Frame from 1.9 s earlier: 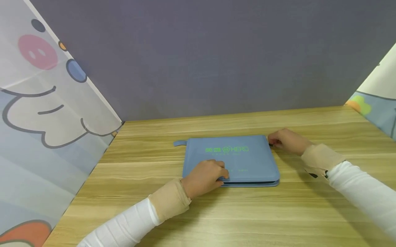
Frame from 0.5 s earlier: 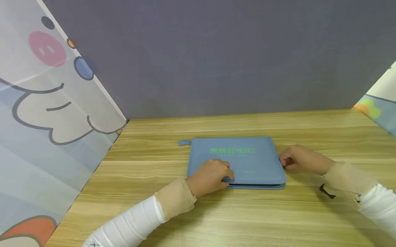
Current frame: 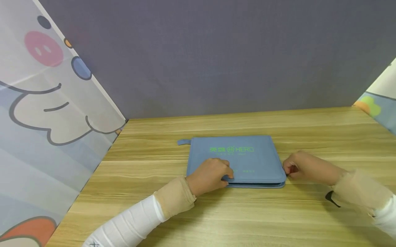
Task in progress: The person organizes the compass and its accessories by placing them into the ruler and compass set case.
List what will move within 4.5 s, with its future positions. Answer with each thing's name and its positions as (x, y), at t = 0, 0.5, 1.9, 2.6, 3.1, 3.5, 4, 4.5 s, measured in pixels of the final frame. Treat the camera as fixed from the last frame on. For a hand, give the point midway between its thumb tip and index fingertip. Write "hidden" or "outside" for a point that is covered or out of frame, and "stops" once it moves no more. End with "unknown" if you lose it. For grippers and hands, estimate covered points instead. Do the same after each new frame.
blue zippered compass set case: (235, 161) (235, 161) (235, 161) (235, 161) (234, 158) (232, 155) stops
left hand: (231, 186) (231, 186) (231, 186) (200, 144) (195, 143) (192, 151) (189, 165) (201, 182)
right hand: (297, 179) (297, 190) (264, 190) (264, 192) (264, 184) (268, 170) (265, 152) (261, 140)

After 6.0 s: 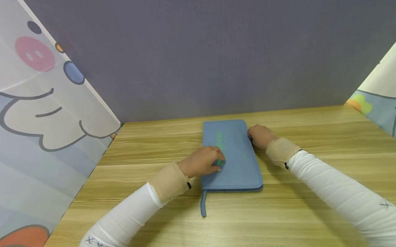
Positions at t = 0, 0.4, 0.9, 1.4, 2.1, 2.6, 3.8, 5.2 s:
right hand: (257, 140) (259, 139) (260, 143) (263, 149) (266, 157) (270, 168) (268, 197) (230, 202)

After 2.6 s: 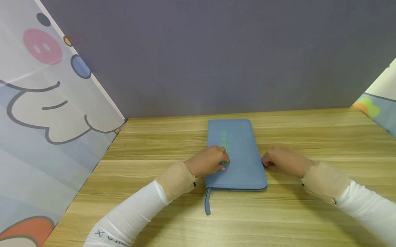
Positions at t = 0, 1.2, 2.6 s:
right hand: (275, 168) (273, 197) (234, 200)

